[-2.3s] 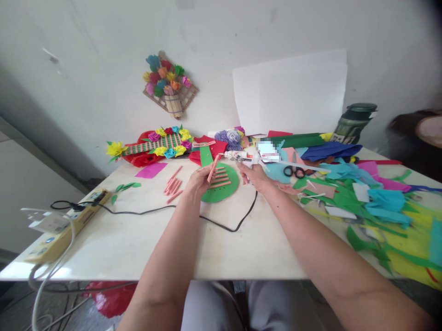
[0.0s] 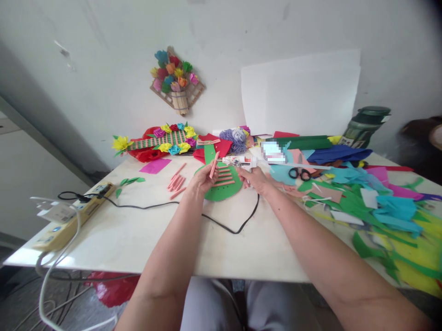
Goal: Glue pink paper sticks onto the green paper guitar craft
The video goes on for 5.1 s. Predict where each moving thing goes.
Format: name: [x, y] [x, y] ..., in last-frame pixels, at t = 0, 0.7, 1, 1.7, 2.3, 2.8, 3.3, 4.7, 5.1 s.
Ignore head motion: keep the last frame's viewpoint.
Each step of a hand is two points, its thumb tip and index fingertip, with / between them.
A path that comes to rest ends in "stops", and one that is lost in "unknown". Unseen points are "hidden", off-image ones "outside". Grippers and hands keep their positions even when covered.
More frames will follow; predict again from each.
white hot glue gun: [240, 161] [239, 161] [237, 162] [238, 163] [237, 163] [236, 165] [235, 166] [235, 168] [234, 170]
right hand: [236, 168]/[240, 175] [234, 168]/[240, 175] [232, 170]/[239, 177] [232, 170]/[237, 175] [231, 169]/[237, 175] [229, 171]/[237, 177] [229, 173]/[236, 179] [229, 176]/[237, 181] [229, 179]/[237, 183]

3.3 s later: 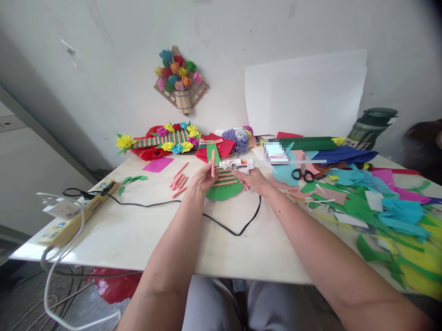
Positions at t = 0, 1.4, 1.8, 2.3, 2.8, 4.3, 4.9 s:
pink paper stick: [213, 165] [213, 164] [212, 163] [213, 164] [212, 163] [206, 155] [213, 156]
white hot glue gun: [238, 165] [238, 167] [237, 169] [238, 168] [237, 170] [259, 156] [254, 158]
left hand: [212, 162]/[212, 161] [212, 162]/[212, 162] [212, 162]/[211, 161] [212, 162]/[213, 160] [211, 162]/[211, 160] [206, 153]/[207, 152] [215, 157]/[212, 158]
right hand: [232, 172]/[239, 179] [232, 176]/[240, 181] [232, 178]/[240, 183] [233, 176]/[240, 182] [232, 179]/[241, 183] [252, 164]/[256, 163] [249, 162]/[255, 163]

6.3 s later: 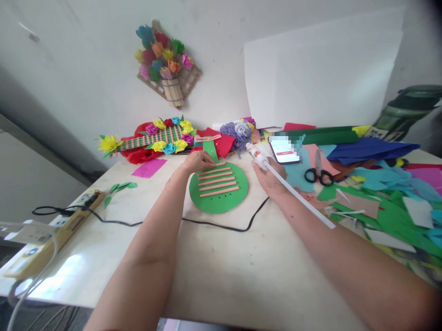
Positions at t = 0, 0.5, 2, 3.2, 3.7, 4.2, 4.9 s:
white hot glue gun: [258, 156] [260, 156] [258, 158] [254, 157] [248, 159] [252, 161] [239, 168]
left hand: [215, 166]/[214, 165] [215, 165]/[213, 165] [211, 167]/[211, 166] [197, 161]/[194, 160] [193, 160]/[192, 162] [191, 156]/[191, 159] [194, 162]/[195, 166]
right hand: [254, 163]/[260, 164] [254, 163]/[259, 165] [253, 163]/[259, 164] [253, 164]/[258, 165] [252, 165]/[257, 165] [262, 170]/[260, 163] [248, 164]/[251, 161]

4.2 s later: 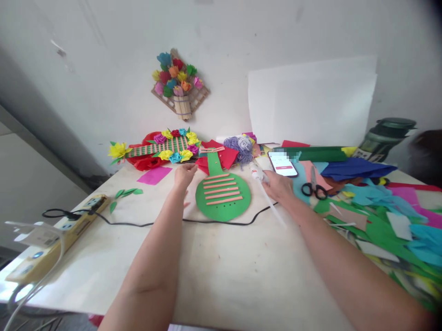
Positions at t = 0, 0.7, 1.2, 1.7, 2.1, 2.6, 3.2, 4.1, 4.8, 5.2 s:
pink paper stick: [217, 177] [217, 177] [217, 177] [215, 178] [214, 176] [217, 174] [228, 154] [219, 159] [217, 161] [218, 169]
white hot glue gun: [259, 175] [253, 181] [265, 182] stops
left hand: [199, 166]/[198, 168] [200, 172]/[200, 175] [201, 175]/[201, 179] [204, 177]/[202, 177] [204, 178]/[201, 177] [204, 178]/[203, 183] [201, 180]/[201, 184] [219, 166]/[214, 167] [213, 166]/[211, 169] [212, 171]/[210, 171]
right hand: [263, 182]/[262, 176] [251, 176]/[254, 173] [225, 173]/[226, 176] [224, 175]/[225, 175] [225, 171]/[225, 173] [226, 173]/[226, 174] [231, 160]/[230, 163] [222, 167]/[221, 172] [226, 166]/[224, 170] [236, 164]/[234, 167]

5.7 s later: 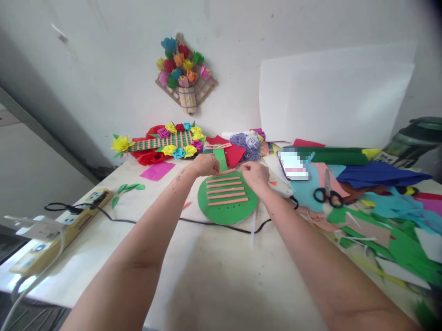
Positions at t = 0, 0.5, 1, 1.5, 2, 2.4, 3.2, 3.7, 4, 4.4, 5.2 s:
right hand: [244, 167]/[241, 167] [244, 167]/[241, 168] [244, 168]/[240, 168] [242, 169]/[239, 168] [234, 172]/[233, 168] [233, 172]/[233, 167] [234, 172]/[232, 166] [234, 173]/[232, 168] [234, 173]/[233, 168] [234, 171]/[233, 170] [234, 175]/[234, 176]

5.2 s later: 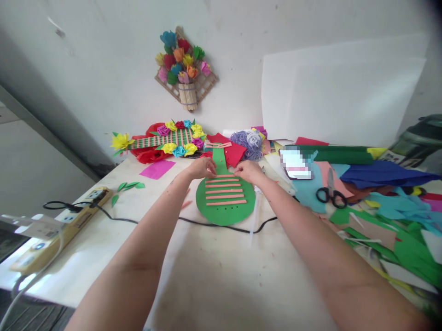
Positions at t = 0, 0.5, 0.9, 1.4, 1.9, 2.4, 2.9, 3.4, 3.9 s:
left hand: [215, 176]/[215, 176] [216, 177]/[213, 173] [215, 179]/[211, 168] [216, 178]/[212, 169] [214, 167]/[207, 171] [213, 175]/[206, 172] [213, 169]/[208, 173] [216, 173]/[208, 178] [215, 167]/[210, 172]
right hand: [235, 174]/[235, 175] [236, 173]/[235, 175] [236, 173]/[235, 174] [236, 169]/[234, 171] [233, 175]/[230, 175] [233, 175]/[229, 176] [239, 169]/[235, 167] [233, 171]/[231, 169] [231, 168]/[230, 163]

